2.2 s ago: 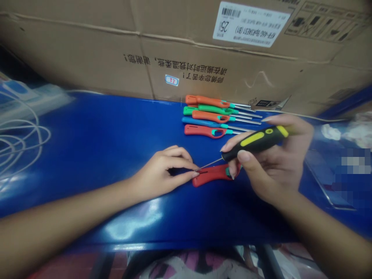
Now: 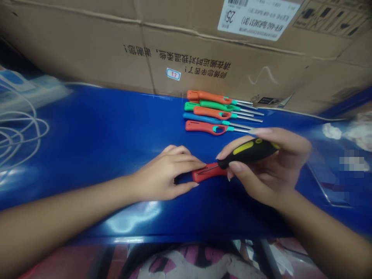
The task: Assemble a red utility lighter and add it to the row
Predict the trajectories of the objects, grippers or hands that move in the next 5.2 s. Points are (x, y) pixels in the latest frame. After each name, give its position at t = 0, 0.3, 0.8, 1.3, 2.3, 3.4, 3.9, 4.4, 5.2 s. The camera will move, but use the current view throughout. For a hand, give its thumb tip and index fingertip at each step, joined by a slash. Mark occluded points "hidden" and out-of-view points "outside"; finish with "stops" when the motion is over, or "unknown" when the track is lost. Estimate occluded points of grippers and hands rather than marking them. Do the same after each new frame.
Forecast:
black and yellow screwdriver: (244, 153) (234, 147) (229, 157) (228, 149) (226, 143) (229, 153) (225, 150) (226, 154) (225, 155)
right hand: (230, 170)/(262, 138) (227, 164)/(236, 123) (217, 161)/(204, 135) (236, 151)/(221, 116) (231, 145)/(222, 111) (238, 151)/(221, 129) (233, 148)/(218, 115) (230, 154)/(219, 134) (217, 163)/(215, 134)

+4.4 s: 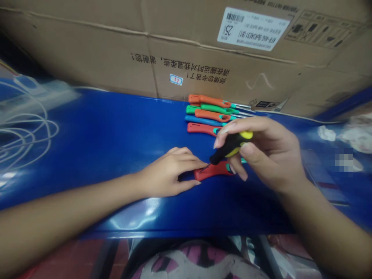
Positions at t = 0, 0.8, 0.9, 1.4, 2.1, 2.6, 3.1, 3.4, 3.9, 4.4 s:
black and yellow screwdriver: (228, 147) (228, 148) (234, 152) (226, 146) (228, 145) (225, 155) (228, 149) (233, 150) (225, 145) (228, 146)
right hand: (232, 148)/(223, 130) (221, 157)/(220, 129) (217, 161)/(222, 132) (234, 152)/(219, 123) (235, 151)/(220, 124) (228, 158)/(216, 133) (228, 153)/(217, 129) (222, 155)/(220, 132) (233, 151)/(218, 125) (233, 149)/(218, 126)

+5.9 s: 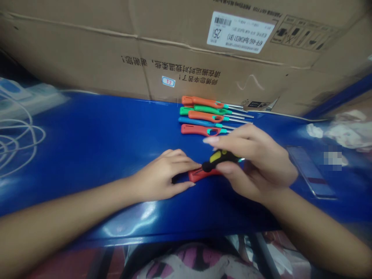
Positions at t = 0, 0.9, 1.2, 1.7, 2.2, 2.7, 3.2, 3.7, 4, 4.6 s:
black and yellow screwdriver: (219, 158) (211, 163) (214, 161) (260, 124) (285, 122) (290, 127) (295, 131) stops
red utility lighter: (208, 172) (203, 176) (202, 177) (214, 168) (214, 163) (216, 164) (220, 124) (215, 93) (231, 96) (232, 106)
red utility lighter: (199, 130) (199, 130) (199, 130) (199, 130) (199, 130) (199, 130) (199, 130) (199, 130) (236, 122) (226, 141)
blue utility lighter: (196, 122) (196, 122) (196, 122) (196, 122) (196, 122) (196, 122) (196, 122) (196, 122) (241, 113) (238, 133)
orange utility lighter: (205, 116) (205, 116) (205, 116) (205, 116) (205, 116) (205, 116) (205, 116) (205, 116) (260, 103) (254, 121)
green utility lighter: (208, 110) (208, 110) (208, 110) (208, 110) (208, 110) (208, 110) (208, 110) (208, 110) (272, 92) (267, 111)
left hand: (193, 183)/(203, 173) (196, 185)/(200, 176) (197, 185)/(199, 175) (190, 176)/(201, 161) (187, 170)/(200, 156) (192, 168)/(200, 156) (193, 129)/(198, 116) (206, 92)/(207, 89) (216, 100)/(220, 98) (222, 126)/(220, 109)
right hand: (216, 163)/(205, 145) (209, 169)/(195, 157) (203, 171)/(196, 153) (249, 141)/(263, 93) (282, 127)/(275, 123) (276, 138)/(266, 131) (274, 122)/(260, 112) (239, 131)/(234, 115) (233, 134)/(229, 117) (227, 133)/(228, 113)

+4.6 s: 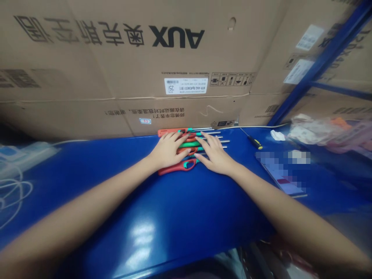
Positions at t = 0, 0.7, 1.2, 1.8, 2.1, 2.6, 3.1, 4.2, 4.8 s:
black and yellow screwdriver: (254, 142) (254, 142) (254, 142) (254, 142) (254, 142) (254, 142) (254, 142) (233, 120) (153, 176)
red utility lighter: (189, 136) (179, 138) stops
red utility lighter: (178, 167) (180, 193) (179, 198) (189, 191) (186, 195) (186, 195) (186, 195) (187, 196) (181, 200)
blue utility lighter: (187, 159) (183, 177) (177, 181) (190, 179) (182, 179) (178, 182) stops
orange utility lighter: (187, 151) (187, 164) (185, 168) (187, 167) (183, 167) stops
green utility lighter: (188, 145) (188, 155) (185, 158) (186, 157) (184, 157) (182, 159) (183, 159) (180, 160) (180, 160)
orange utility lighter: hidden (185, 146) (180, 151) (178, 150) (180, 150) (179, 151) stops
green utility lighter: hidden (167, 144) (173, 143) (173, 143) (173, 143) (174, 144) (178, 144) (175, 145) (175, 145)
left hand: (190, 150)/(189, 136) (190, 164)/(183, 144) (181, 186)/(185, 160) (196, 200)/(190, 164) (172, 157)/(169, 144) (171, 150)/(170, 141) (177, 153)/(168, 144) (181, 204)/(186, 184) (172, 209)/(173, 202)
right hand: (195, 155)/(195, 138) (188, 168)/(192, 143) (187, 183)/(185, 151) (189, 166)/(187, 147) (188, 174)/(191, 146) (182, 177)/(184, 151) (186, 162)/(190, 145) (237, 119)/(233, 112) (162, 174)/(165, 169)

